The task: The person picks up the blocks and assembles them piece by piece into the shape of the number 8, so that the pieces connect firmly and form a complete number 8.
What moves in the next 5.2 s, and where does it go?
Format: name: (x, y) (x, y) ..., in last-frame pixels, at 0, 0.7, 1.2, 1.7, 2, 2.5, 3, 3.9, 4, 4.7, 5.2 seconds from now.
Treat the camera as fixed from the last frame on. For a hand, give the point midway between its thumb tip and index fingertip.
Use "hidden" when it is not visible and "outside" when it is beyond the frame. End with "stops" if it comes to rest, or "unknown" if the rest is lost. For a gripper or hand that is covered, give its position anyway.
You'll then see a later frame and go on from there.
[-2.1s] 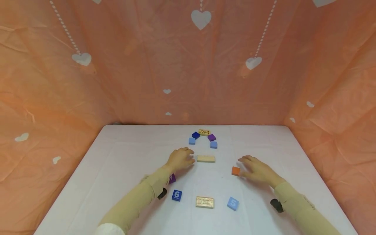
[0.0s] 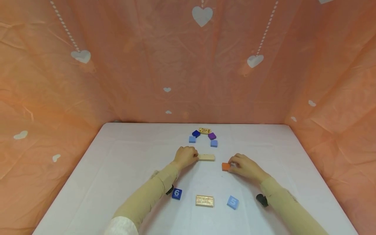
orange square block: (226, 167) (219, 165) stops
plain light blue square block: (214, 144) (214, 144) (214, 144) (214, 144) (214, 144) (214, 144) (214, 143) (214, 145) (214, 146) (216, 150) (217, 152)
right hand: (226, 168) (219, 165) (218, 165) (218, 165) (218, 160) (217, 149) (215, 144) (215, 145) (215, 145) (216, 149) (217, 152)

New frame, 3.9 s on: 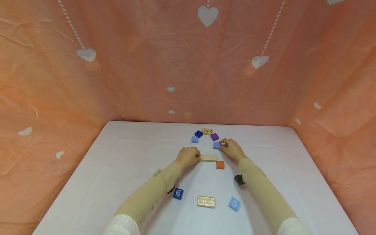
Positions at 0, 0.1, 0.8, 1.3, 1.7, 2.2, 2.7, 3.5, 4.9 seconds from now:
plain light blue square block: (217, 146) (217, 146) (218, 151) (219, 153) stops
left hand: (197, 158) (198, 158) (198, 158) (198, 158) (198, 158) (198, 158) (198, 159) (192, 140) (191, 145)
right hand: (217, 145) (217, 146) (219, 150) stops

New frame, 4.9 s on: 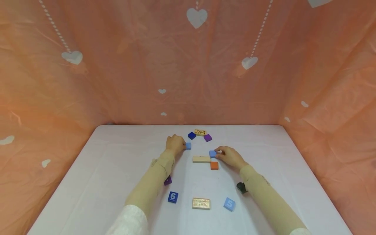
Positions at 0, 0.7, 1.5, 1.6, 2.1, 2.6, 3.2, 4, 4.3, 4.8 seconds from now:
plain light blue square block: (188, 146) (189, 151) stops
left hand: (184, 146) (185, 152) (186, 154) (185, 154) (186, 154) (185, 154) (185, 154) (184, 155) (179, 162) (168, 178)

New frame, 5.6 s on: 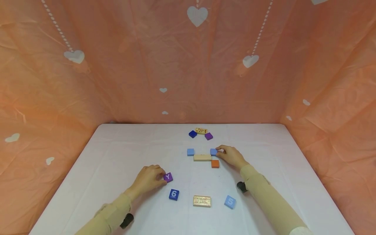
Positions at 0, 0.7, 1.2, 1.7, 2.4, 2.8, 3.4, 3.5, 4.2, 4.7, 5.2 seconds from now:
purple letter Y block: (169, 177) (177, 170) (187, 166) (189, 164) stops
left hand: (164, 179) (173, 172) (183, 167) (185, 165) stops
right hand: (214, 152) (214, 152) (214, 152) (214, 152) (214, 152) (214, 152) (214, 152) (214, 151) (215, 162) (222, 184) (229, 198)

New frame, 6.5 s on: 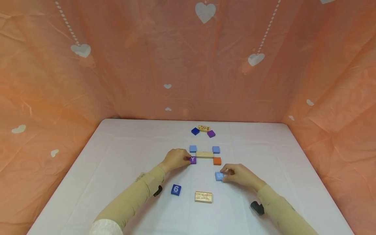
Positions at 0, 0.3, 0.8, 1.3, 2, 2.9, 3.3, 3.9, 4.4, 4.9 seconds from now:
light blue number 5 block: (219, 176) (218, 172) (217, 170) stops
dark blue number 6 block: (176, 190) (176, 190) (176, 190) (176, 190) (176, 190) (176, 190) (177, 189) (177, 188) (184, 180) (191, 173)
left hand: (188, 160) (188, 160) (188, 160) (188, 160) (189, 160) (178, 182) (175, 191) (174, 189) (181, 183) (189, 176)

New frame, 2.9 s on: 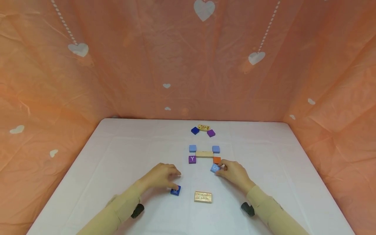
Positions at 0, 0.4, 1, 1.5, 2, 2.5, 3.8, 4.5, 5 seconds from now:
dark blue number 6 block: (176, 191) (176, 190) (176, 188) (183, 180) (191, 173) (195, 168) stops
left hand: (177, 182) (175, 191) (174, 189) (180, 183) (188, 176) (191, 173) stops
right hand: (215, 171) (215, 171) (215, 171) (215, 171) (215, 171) (215, 171) (214, 171) (214, 171) (208, 178)

